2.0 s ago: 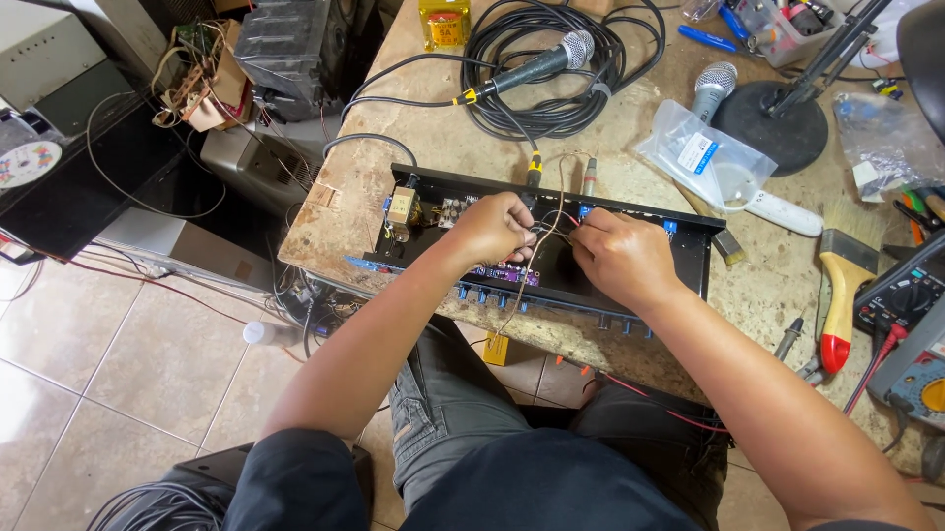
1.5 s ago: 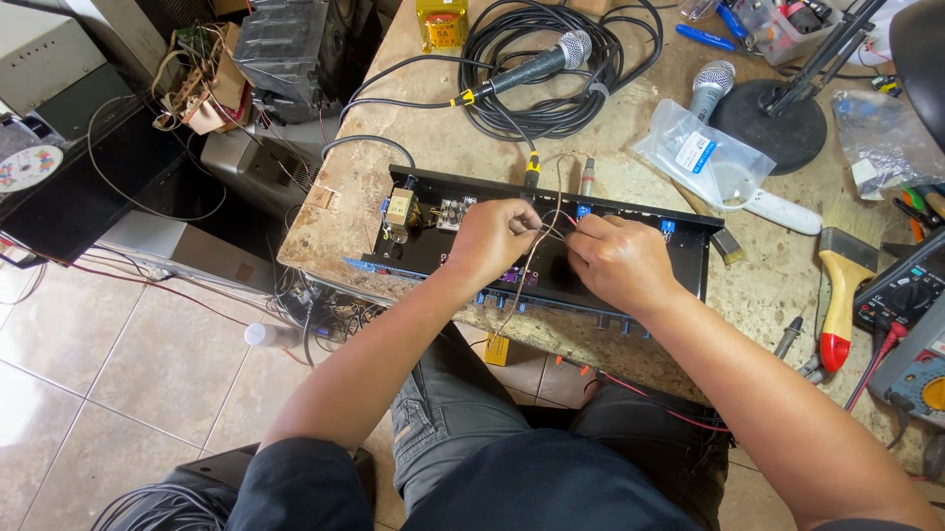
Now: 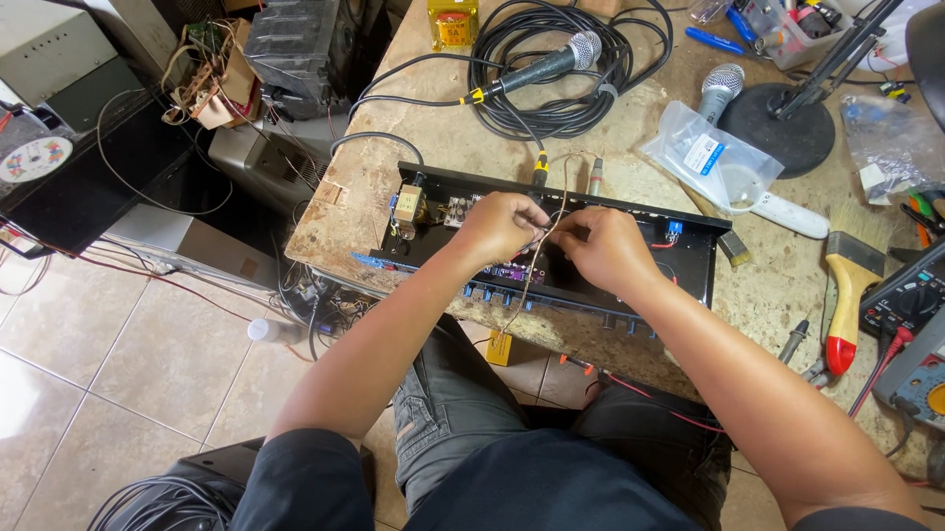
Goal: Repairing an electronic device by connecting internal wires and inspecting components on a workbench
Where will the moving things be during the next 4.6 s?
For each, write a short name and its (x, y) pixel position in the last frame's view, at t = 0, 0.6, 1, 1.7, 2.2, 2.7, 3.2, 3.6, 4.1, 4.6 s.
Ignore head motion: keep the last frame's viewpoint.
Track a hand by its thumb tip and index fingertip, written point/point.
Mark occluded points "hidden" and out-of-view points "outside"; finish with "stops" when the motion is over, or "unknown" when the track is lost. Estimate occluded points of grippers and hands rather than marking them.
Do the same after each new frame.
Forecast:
short gray wire: hidden hidden hidden hidden hidden hidden (566, 269) (548, 259) (533, 255) (526, 248)
left hand: (529, 231)/(544, 222) (548, 238)/(553, 230) (543, 238)/(549, 229) (532, 242)/(536, 229) (537, 251)/(541, 243) (537, 248)/(536, 237) (515, 232)/(529, 231) (517, 243)/(519, 229) (513, 239)/(521, 220) (513, 237)/(517, 210)
right hand: (559, 238)/(555, 232) (565, 239)/(562, 241) (577, 241)/(572, 243) (753, 227)/(750, 234) (748, 221)/(768, 248) (837, 259)/(841, 271) (609, 289)/(612, 291) (584, 275)/(584, 279) (555, 270)/(550, 254) (544, 264)/(531, 253)

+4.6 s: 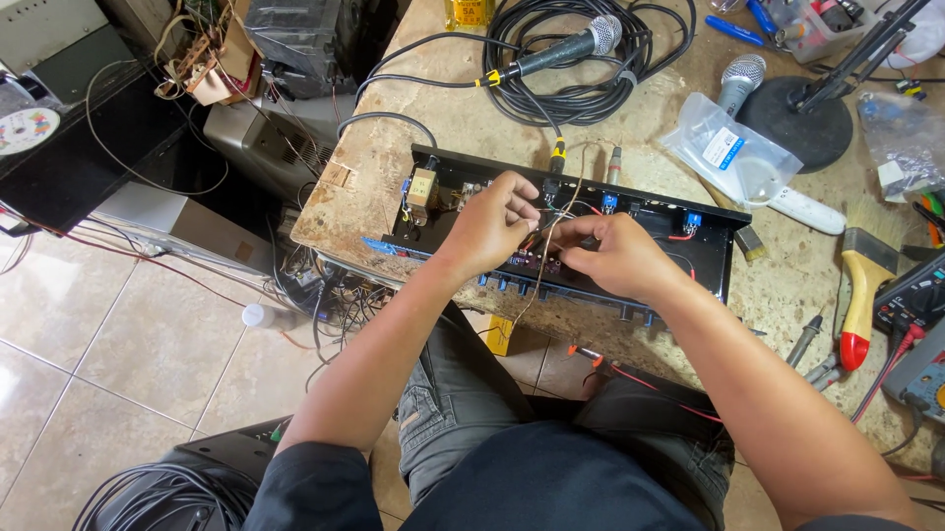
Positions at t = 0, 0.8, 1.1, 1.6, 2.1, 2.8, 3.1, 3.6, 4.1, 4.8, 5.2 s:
twisted orange and white wire: (551, 236) (598, 267) (670, 269) (787, 337) (748, 272) stops
short gray wire: (543, 236) (550, 256) (544, 247) (547, 245) (547, 249) (536, 243) (537, 243) (546, 247) (549, 257) (546, 231) (563, 212)
left hand: (529, 225)/(534, 197) (531, 228)/(535, 194) (533, 229)/(539, 199) (535, 227)/(544, 209) (532, 224)/(542, 205) (529, 229)/(536, 198) (531, 230)/(540, 201) (529, 228)/(536, 191) (531, 228)/(533, 185) (526, 231)/(523, 170) (535, 224)/(542, 191)
right hand: (562, 252)/(548, 241) (621, 224)/(617, 210) (691, 289)/(665, 275) (835, 259)/(811, 251) (753, 337)/(752, 332) (538, 259)/(546, 236) (544, 264)/(539, 248) (537, 240)/(538, 237) (547, 264)/(544, 253) (555, 247)/(557, 240) (565, 239)/(566, 230)

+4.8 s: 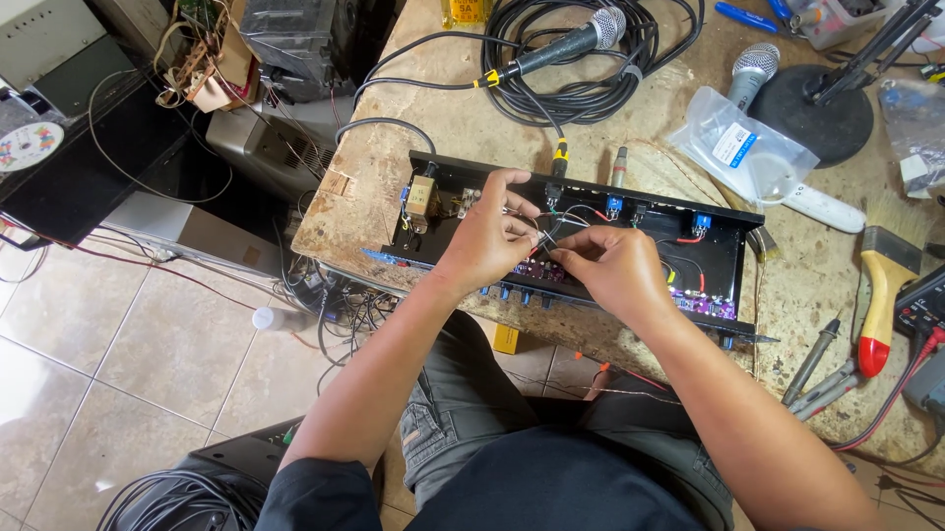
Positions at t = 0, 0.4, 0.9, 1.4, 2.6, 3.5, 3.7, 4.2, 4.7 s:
short gray wire: (548, 239) (565, 218) (549, 247) (546, 236) (550, 239) (546, 238) (543, 235) (534, 223) (538, 220)
left hand: (527, 239)/(523, 177) (536, 232)/(543, 197) (528, 226)/(533, 199) (535, 227)/(531, 190) (539, 238)/(540, 189) (538, 240)/(547, 198) (534, 239)/(539, 190) (525, 231)/(537, 173) (530, 225)/(530, 193)
right hand: (557, 255)/(559, 247) (567, 246)/(568, 237) (568, 262)/(573, 261) (550, 275)/(548, 255) (558, 248)/(552, 242) (553, 242)/(550, 235) (549, 247)/(552, 238) (544, 240)/(543, 229) (542, 238)/(543, 236)

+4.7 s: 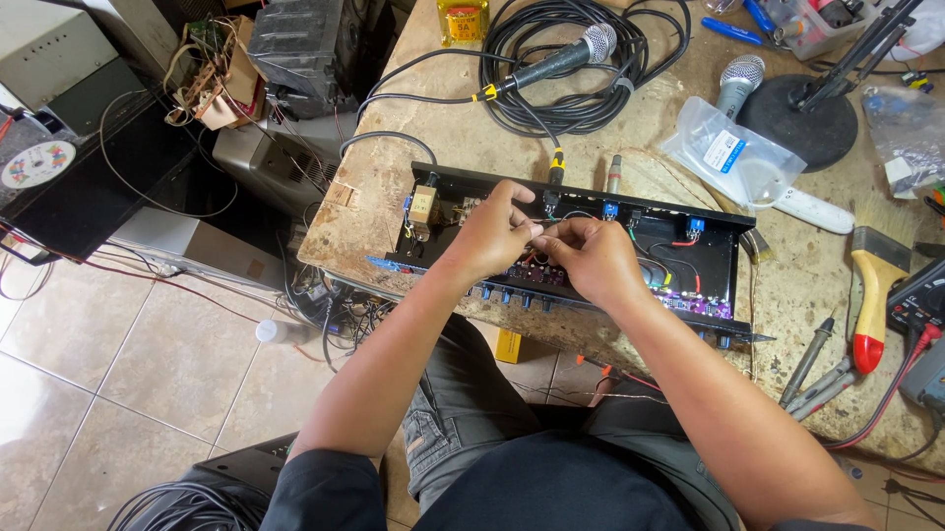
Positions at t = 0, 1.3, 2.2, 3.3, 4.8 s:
left hand: (530, 231)/(529, 201) (512, 247)/(521, 221) (495, 257)/(525, 237) (527, 259)/(538, 234) (523, 211)/(517, 218)

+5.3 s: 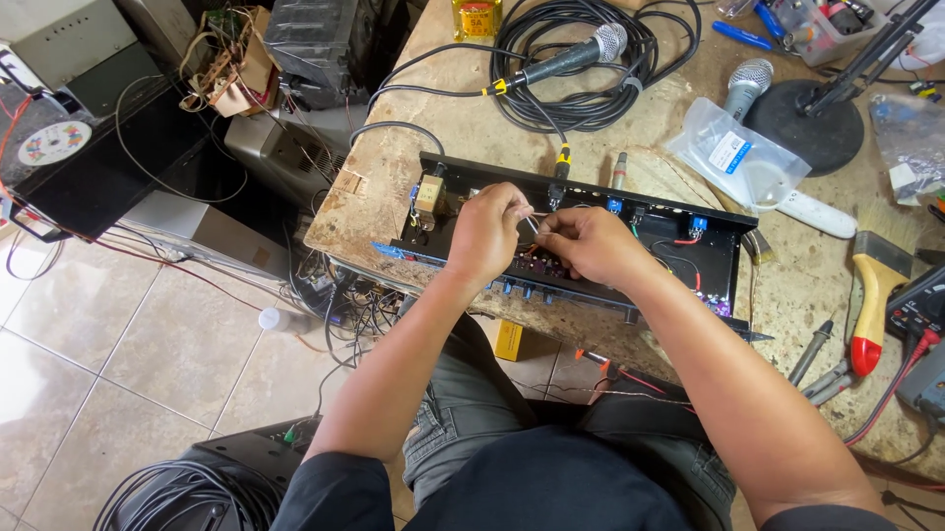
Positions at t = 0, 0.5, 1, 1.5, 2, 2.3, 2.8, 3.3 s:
small wired circuit board: hidden hidden hidden hidden hidden (531, 219) (550, 198) (524, 195)
left hand: (528, 204)/(525, 211) (536, 237)/(537, 195) (542, 240)/(534, 191) (543, 240)/(546, 216) (544, 243)/(548, 240) (540, 241)/(542, 243) (567, 231)/(544, 178) (534, 218)/(511, 182)
right hand: (543, 239)/(539, 240) (587, 230)/(577, 238) (564, 230)/(557, 235) (574, 236)/(566, 229) outside outside outside outside

